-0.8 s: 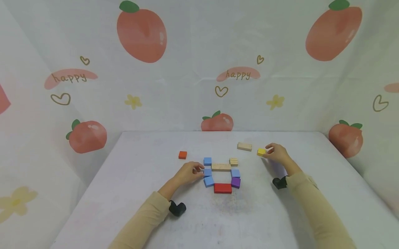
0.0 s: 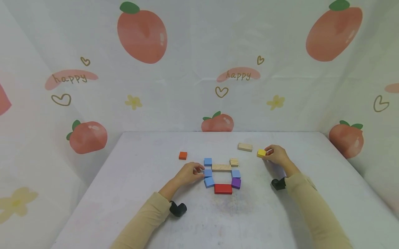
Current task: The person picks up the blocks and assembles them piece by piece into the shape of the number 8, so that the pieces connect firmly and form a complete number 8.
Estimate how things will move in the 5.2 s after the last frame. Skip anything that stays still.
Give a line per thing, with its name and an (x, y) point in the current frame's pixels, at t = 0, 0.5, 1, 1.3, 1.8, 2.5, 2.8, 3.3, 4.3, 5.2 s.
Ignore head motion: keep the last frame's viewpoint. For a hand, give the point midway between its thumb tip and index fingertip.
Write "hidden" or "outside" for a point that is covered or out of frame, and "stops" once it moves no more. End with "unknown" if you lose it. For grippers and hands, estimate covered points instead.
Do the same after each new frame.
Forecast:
small yellow block: (261, 154) (253, 151) (240, 150) (235, 152) (234, 153) stops
right hand: (264, 156) (255, 153) (242, 152) (237, 152) (235, 154) stops

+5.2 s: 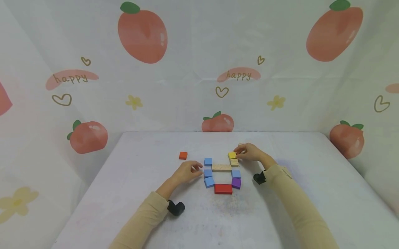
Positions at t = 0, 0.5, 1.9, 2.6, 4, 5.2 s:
small orange-red block: (183, 156) hidden (183, 156) (186, 154) (207, 151) (209, 154)
left hand: (201, 172) (186, 158) (179, 155) (182, 153) (204, 150) (206, 153)

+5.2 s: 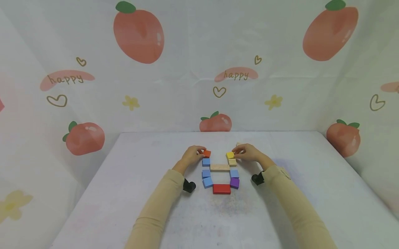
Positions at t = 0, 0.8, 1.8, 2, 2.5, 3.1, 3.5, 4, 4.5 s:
right hand: (232, 156) (232, 156) (232, 156) (232, 156) (232, 156) (232, 156) (232, 156) (239, 149) (247, 146)

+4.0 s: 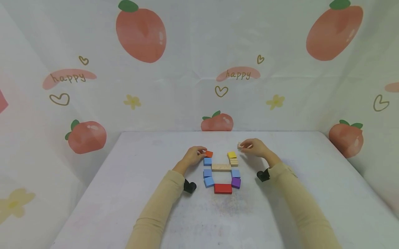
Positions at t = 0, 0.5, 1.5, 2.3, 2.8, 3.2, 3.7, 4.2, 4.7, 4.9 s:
plain wooden rectangular block: (241, 146) (241, 146) (244, 146) (243, 146) (237, 146) (234, 146) (230, 145) (225, 146) (222, 147) (221, 148)
right hand: (240, 149) (249, 146) (248, 147) (246, 147) (241, 145) (237, 145) (233, 145) (228, 146) (225, 147) (224, 148)

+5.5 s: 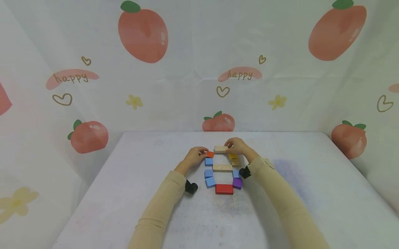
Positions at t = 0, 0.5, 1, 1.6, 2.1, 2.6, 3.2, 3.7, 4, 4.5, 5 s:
right hand: (224, 149) (224, 150) (223, 150) (223, 150) (223, 151) (223, 151) (226, 148) (230, 154) (230, 155) (230, 155) (224, 150)

